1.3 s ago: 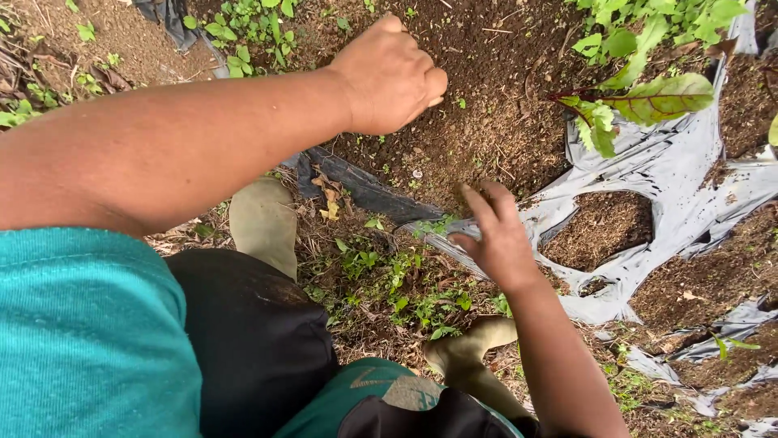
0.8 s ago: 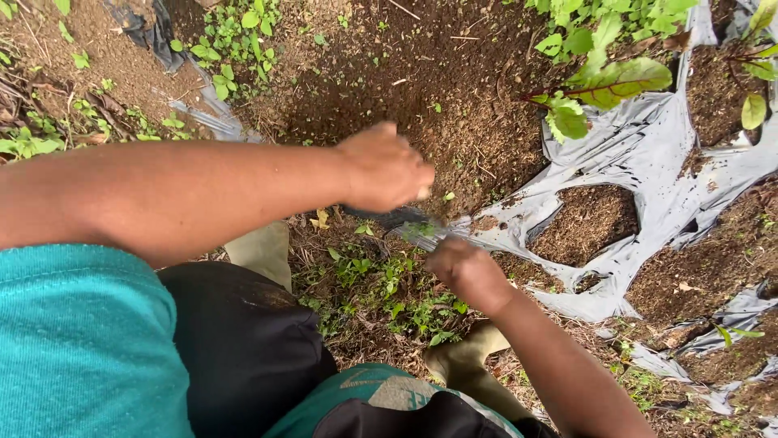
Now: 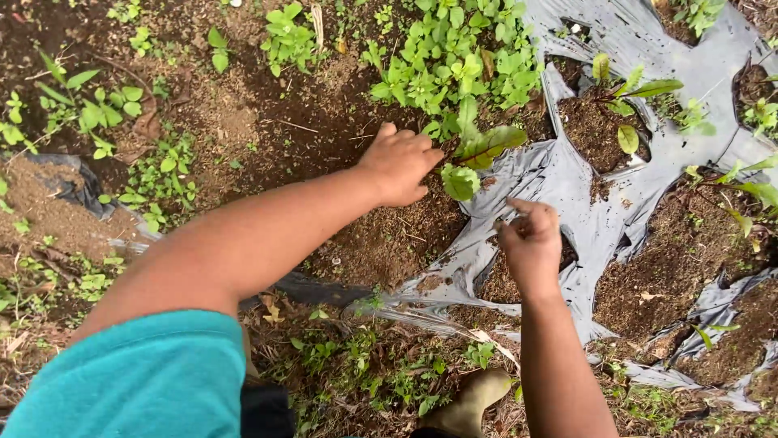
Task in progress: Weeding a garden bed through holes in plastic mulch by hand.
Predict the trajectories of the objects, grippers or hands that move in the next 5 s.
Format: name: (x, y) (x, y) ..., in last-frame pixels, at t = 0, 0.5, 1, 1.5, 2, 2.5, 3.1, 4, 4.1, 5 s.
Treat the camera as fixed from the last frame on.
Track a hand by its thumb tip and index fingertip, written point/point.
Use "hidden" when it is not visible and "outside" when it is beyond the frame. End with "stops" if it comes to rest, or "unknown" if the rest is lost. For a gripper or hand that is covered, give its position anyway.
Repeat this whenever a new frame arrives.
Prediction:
red-stemmed beet seedling: (477, 156) (436, 229) stops
bunch of green leafy weeds: (442, 125) (442, 125) (435, 147) (470, 103) (553, 143) (513, 96) (516, 73) (454, 110) (498, 90) (502, 122)
left hand: (426, 187)/(436, 157) (422, 193)/(434, 184) (423, 195)/(426, 189) (423, 194)/(424, 191) (424, 195)/(426, 188) (420, 198)/(425, 191) (421, 200)/(427, 188) (431, 192)/(443, 161) (414, 185)/(421, 152) (458, 122)/(446, 135)
right hand: (499, 226)/(506, 207) (478, 155)/(478, 156) (444, 130)/(443, 131) (461, 91)/(474, 80) (527, 121)/(528, 121) (506, 90)/(510, 82) (503, 74)/(527, 64) (479, 123)/(477, 108) (497, 120)/(498, 107) (497, 128)/(510, 117)

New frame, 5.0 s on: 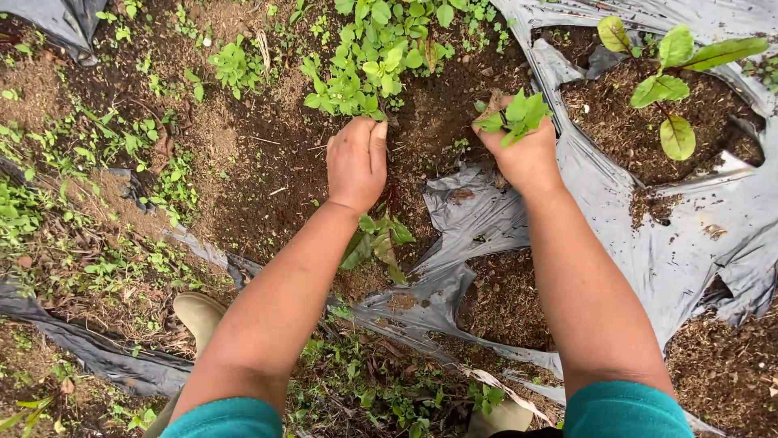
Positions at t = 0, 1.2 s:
left hand: (378, 125)/(379, 140) (285, 237)/(288, 233)

